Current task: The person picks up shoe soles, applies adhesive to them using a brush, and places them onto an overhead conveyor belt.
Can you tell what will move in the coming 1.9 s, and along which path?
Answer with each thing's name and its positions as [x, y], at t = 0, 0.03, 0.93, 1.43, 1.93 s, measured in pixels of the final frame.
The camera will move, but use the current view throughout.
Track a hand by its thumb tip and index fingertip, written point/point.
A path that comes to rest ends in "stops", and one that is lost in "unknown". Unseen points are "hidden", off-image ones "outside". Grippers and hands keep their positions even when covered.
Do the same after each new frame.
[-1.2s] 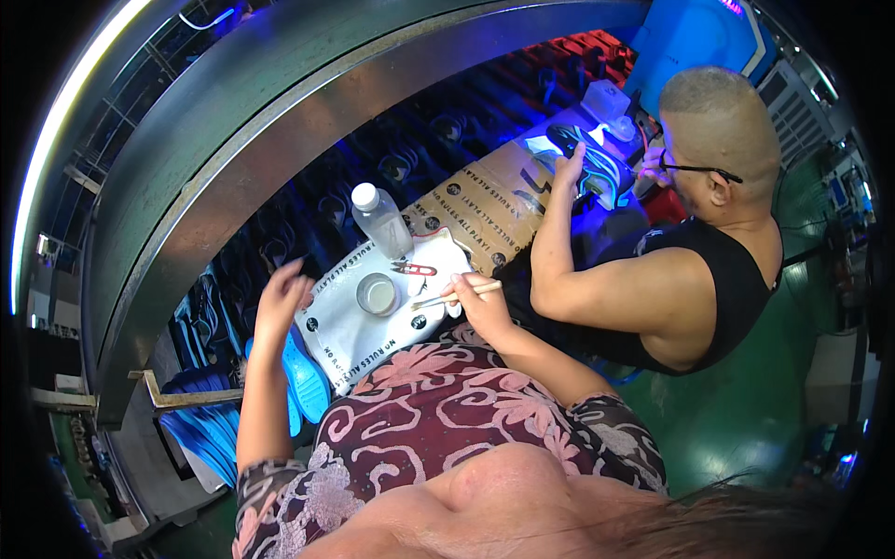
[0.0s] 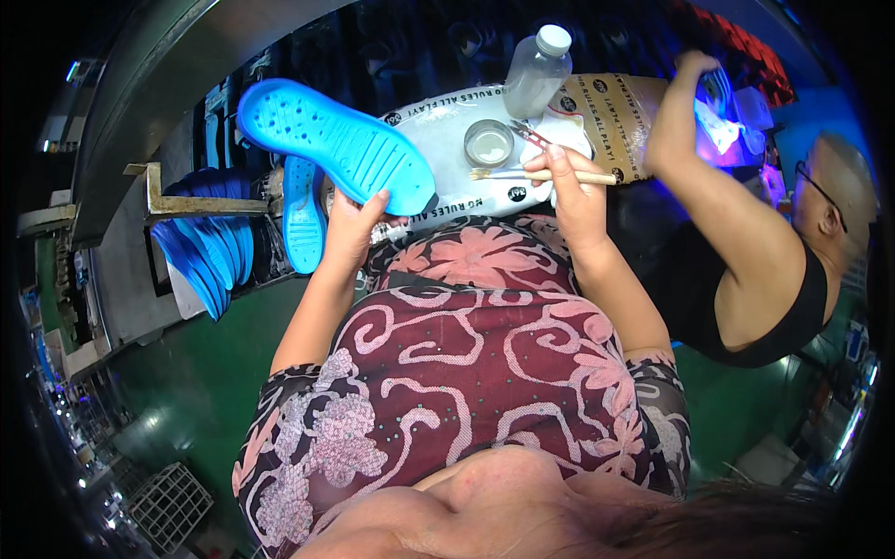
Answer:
stack of blue shoe soles: [337, 144] [337, 138] [357, 113] [358, 116] [341, 130]
wooden-handled glue brush: [543, 175] [539, 177] [509, 197] [506, 203] [515, 207]
left hand: [385, 189]/[378, 168] [389, 184]/[376, 163] [414, 183]/[398, 157] [419, 185]/[405, 160] [416, 186]/[405, 161]
right hand: [553, 150]/[530, 168] [550, 150]/[527, 168] [501, 179]/[501, 193] [492, 192]/[496, 201] [502, 189]/[502, 202]

